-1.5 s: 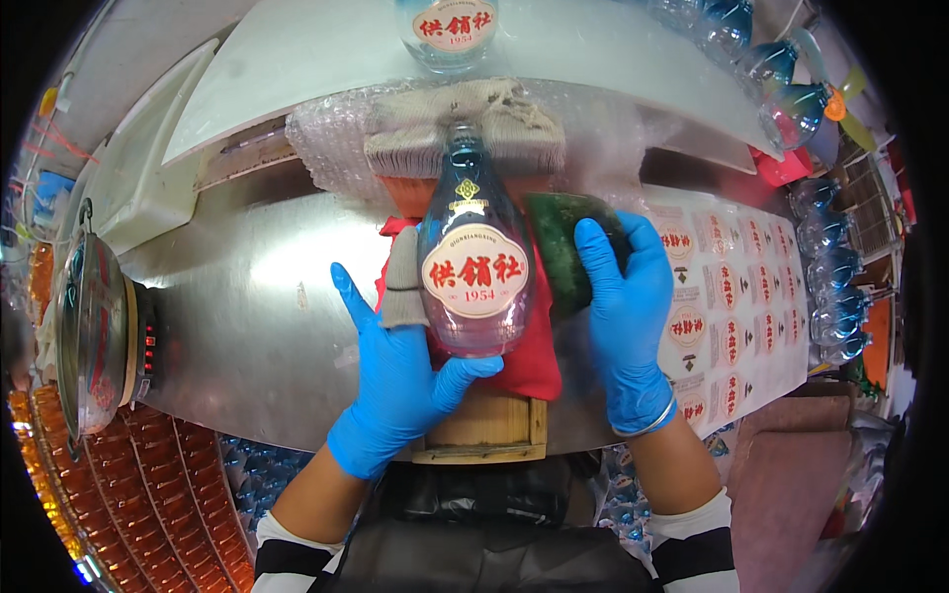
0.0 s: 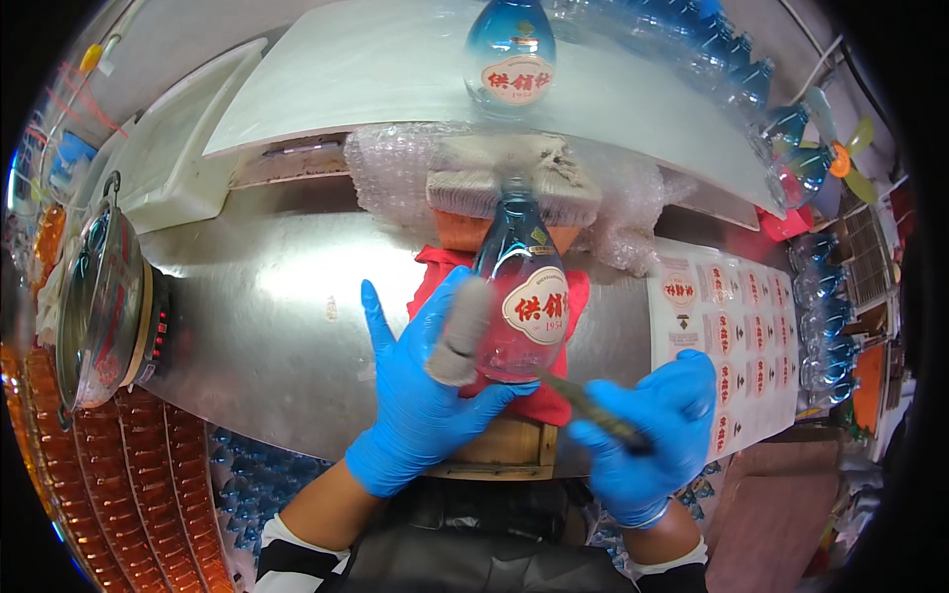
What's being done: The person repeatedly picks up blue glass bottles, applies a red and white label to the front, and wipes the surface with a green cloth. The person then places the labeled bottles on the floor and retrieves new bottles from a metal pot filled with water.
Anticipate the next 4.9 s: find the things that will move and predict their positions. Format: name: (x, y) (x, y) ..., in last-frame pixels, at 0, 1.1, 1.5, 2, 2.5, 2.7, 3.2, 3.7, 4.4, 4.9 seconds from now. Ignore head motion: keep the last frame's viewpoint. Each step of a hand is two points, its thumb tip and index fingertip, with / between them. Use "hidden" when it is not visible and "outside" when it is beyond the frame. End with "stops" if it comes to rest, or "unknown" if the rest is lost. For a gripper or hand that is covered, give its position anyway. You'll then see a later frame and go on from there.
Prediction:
blue glass bottle: (519, 294) (517, 290) (531, 291) (516, 293) (521, 287) (512, 287) (478, 301) (668, 549) outside outside
flat green scraper: (596, 414) (557, 276) (595, 366) (628, 312) (586, 389) (618, 397) (667, 344) outside outside hidden
left hand: (525, 377)/(479, 275) (514, 378)/(471, 281) (520, 379)/(490, 274) (513, 378)/(459, 253) (513, 371)/(464, 273) (506, 368)/(454, 272) (437, 322)/(447, 271) (637, 477)/(689, 390) (692, 443)/(714, 416) (694, 402)/(702, 376)
right hand: (577, 423)/(590, 394) (525, 281)/(533, 252) (563, 358)/(582, 329) (630, 293)/(642, 289) (590, 421)/(576, 423) (629, 392)/(630, 377) (649, 229)/(604, 229) outside/(737, 575) outside outside

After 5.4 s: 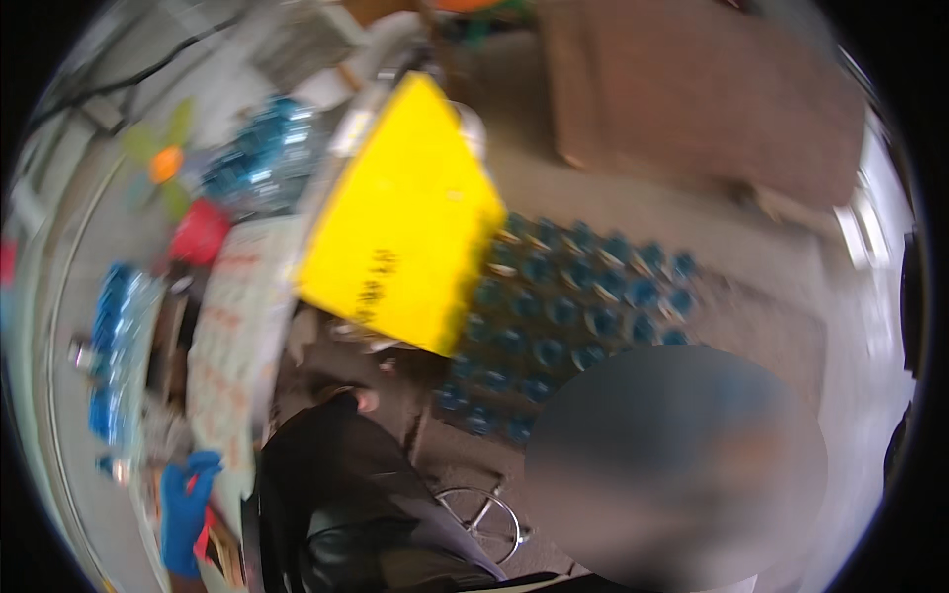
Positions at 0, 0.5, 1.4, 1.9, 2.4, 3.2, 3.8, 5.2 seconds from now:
blue glass bottle: hidden hidden hidden outside hidden (156, 507) stops
left hand: (208, 474)/(205, 457) (173, 506)/(171, 493) outside outside unknown
right hand: (739, 370)/(747, 368) (229, 425)/(233, 414) unknown

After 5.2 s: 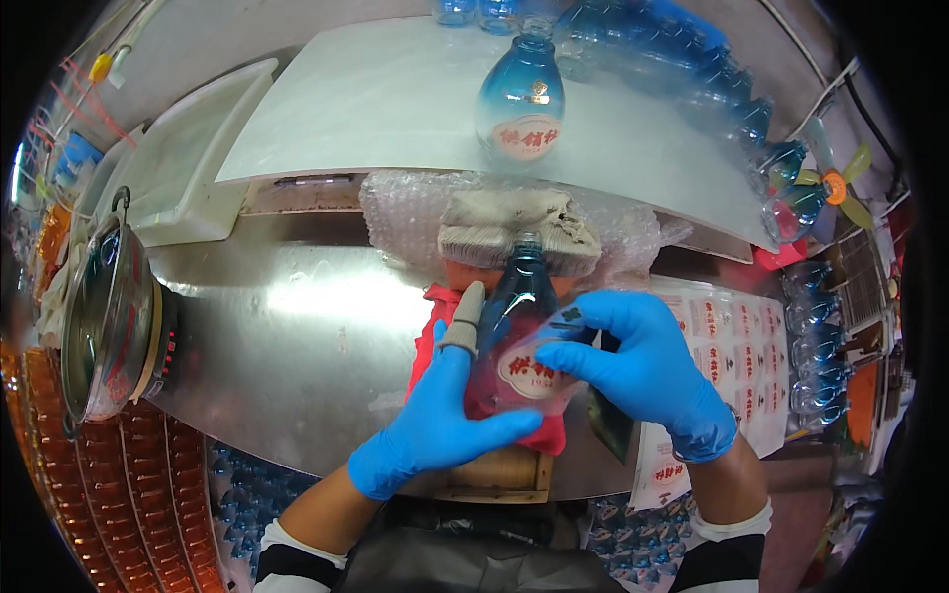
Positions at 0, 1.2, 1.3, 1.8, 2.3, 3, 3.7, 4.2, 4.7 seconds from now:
flat green scraper: (608, 415) (546, 458) (547, 456) (580, 432) (570, 440) (573, 442) hidden hidden (609, 524)
red and white label: (529, 371) (527, 347) (527, 345) (526, 329) (524, 327) (520, 329) (579, 486) hidden hidden
left hand: (533, 422)/(474, 290) (526, 292)/(535, 291) (509, 278)/(532, 281) (472, 328)/(486, 287) (500, 381)/(484, 292) (492, 374)/(474, 287) (574, 471)/(588, 442) (508, 463)/(529, 423) (373, 379)/(381, 335)
right hand: (549, 358)/(548, 330) (524, 383)/(562, 384) (531, 380)/(559, 380) (565, 358)/(565, 365) (541, 373)/(560, 375) (545, 373)/(556, 372) (574, 488)/(582, 471) (646, 438)/(639, 435) (655, 478)/(647, 479)

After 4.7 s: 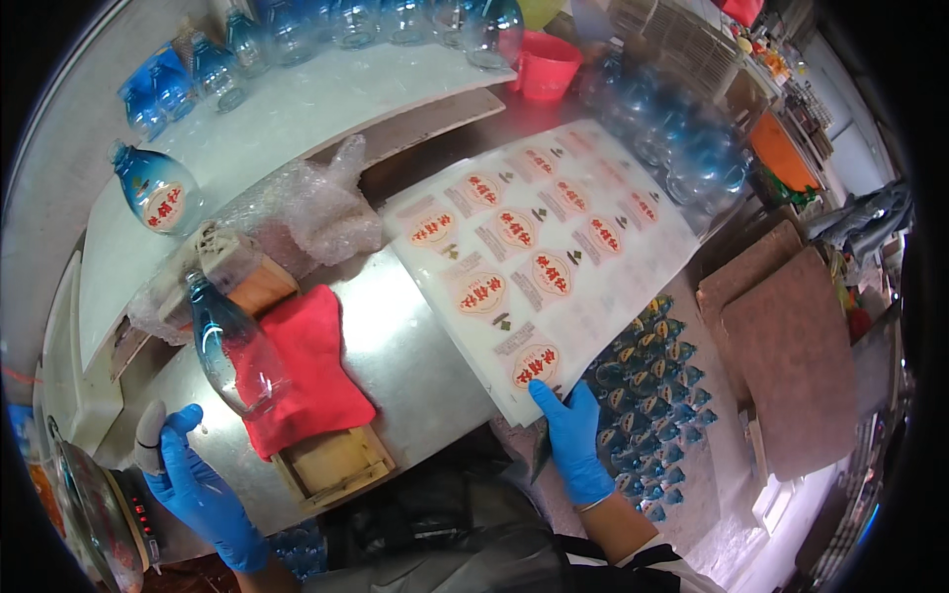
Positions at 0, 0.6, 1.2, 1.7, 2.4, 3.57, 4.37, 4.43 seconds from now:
flat green scraper: (540, 449) (450, 431) (291, 377) (335, 451) (349, 411) (335, 419) (335, 410) (337, 410)
red and white label: (535, 366) (300, 441) (197, 381) (214, 373) (227, 363) stops
left hand: (167, 438)/(156, 406) (292, 408)/(208, 343) (264, 401)/(216, 332) (219, 324)/(239, 307) (207, 359)/(226, 316) (244, 395)/(220, 326) (228, 380)/(220, 327) (228, 381)/(219, 327)
right hand: (556, 377)/(552, 380) (424, 393)/(416, 374) (226, 335)/(228, 309) (279, 400)/(312, 381) (290, 352)/(303, 355) (271, 369)/(295, 363) (265, 355)/(296, 363) (268, 353)/(299, 364)

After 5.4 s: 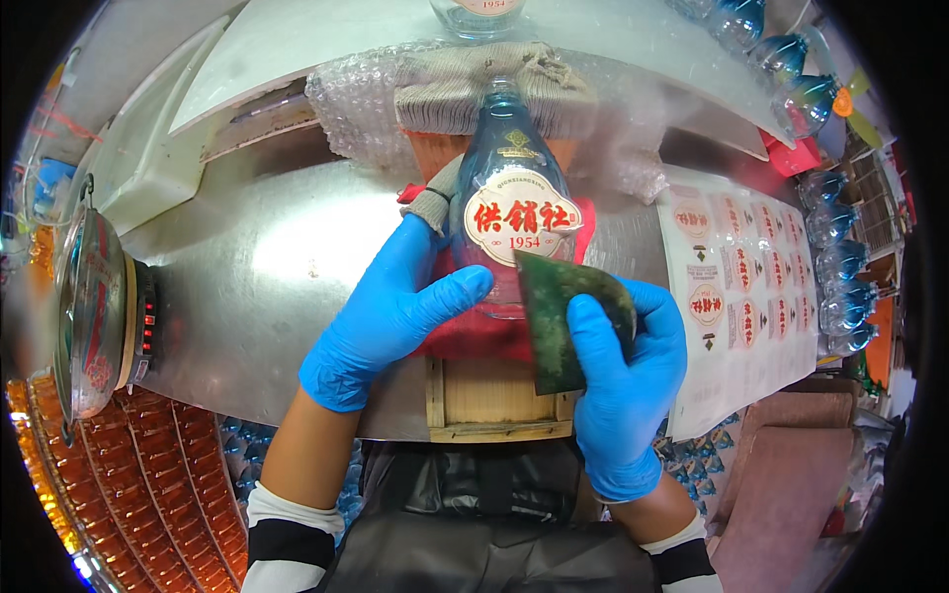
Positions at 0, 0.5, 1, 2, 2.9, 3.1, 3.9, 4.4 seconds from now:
flat green scraper: (568, 314) (504, 365) (587, 341) (541, 327) (539, 363) (592, 261) (561, 43) (592, 308)
red and white label: (522, 219) (550, 226) (529, 237) (517, 249) (521, 247) (516, 258) (530, 256) (524, 255)
left hand: (501, 279)/(468, 167) (521, 315)/(437, 160) (514, 323)/(451, 170) (536, 159)/(540, 176) (525, 150)/(539, 173) (484, 159)/(508, 173) (545, 359)/(481, 193) (480, 246)/(456, 183)
right hand: (582, 304)/(593, 288) (516, 400)/(474, 386) (596, 367)/(576, 370) (569, 360)/(526, 354) (572, 374)/(541, 359) (554, 293)/(561, 238) (544, 47)/(544, 21) (543, 259)/(590, 256)

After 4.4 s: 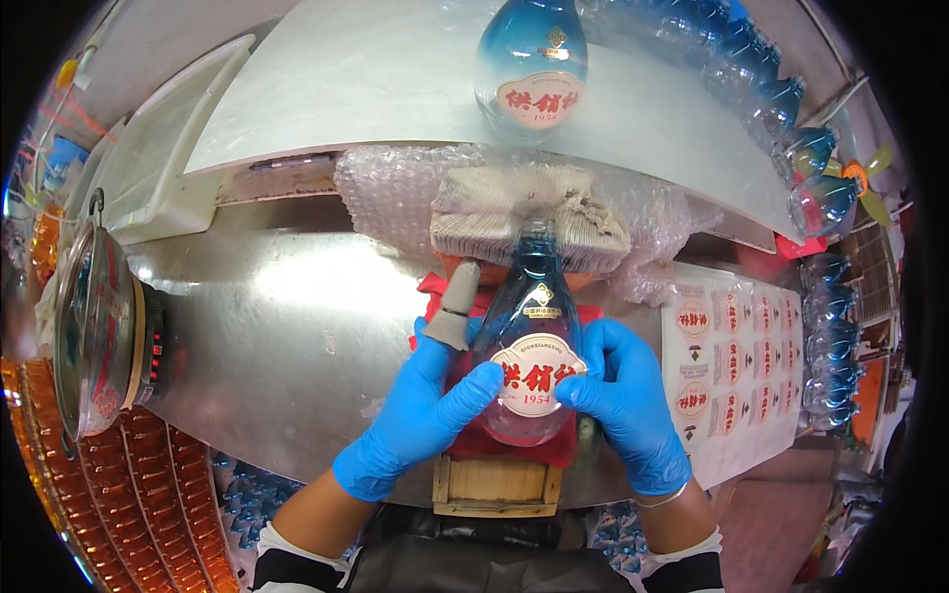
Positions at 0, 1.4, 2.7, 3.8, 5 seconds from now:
blue glass bottle: (529, 347) (528, 341) (543, 345) (519, 339) (523, 327)
flat green scraper: (587, 427) (598, 438) (609, 373) (599, 403) (581, 415)
red and white label: (535, 375) (532, 371) (556, 370) (516, 361) (523, 346)
left hand: (499, 369)/(479, 289) (499, 350)/(502, 292) (565, 445)/(500, 345) (529, 434)/(448, 336) (537, 419)/(471, 292)
right hand: (552, 380)/(594, 378) (558, 350)/(576, 357) (606, 378)/(626, 335) (612, 375)/(627, 387) (583, 453)/(586, 453)

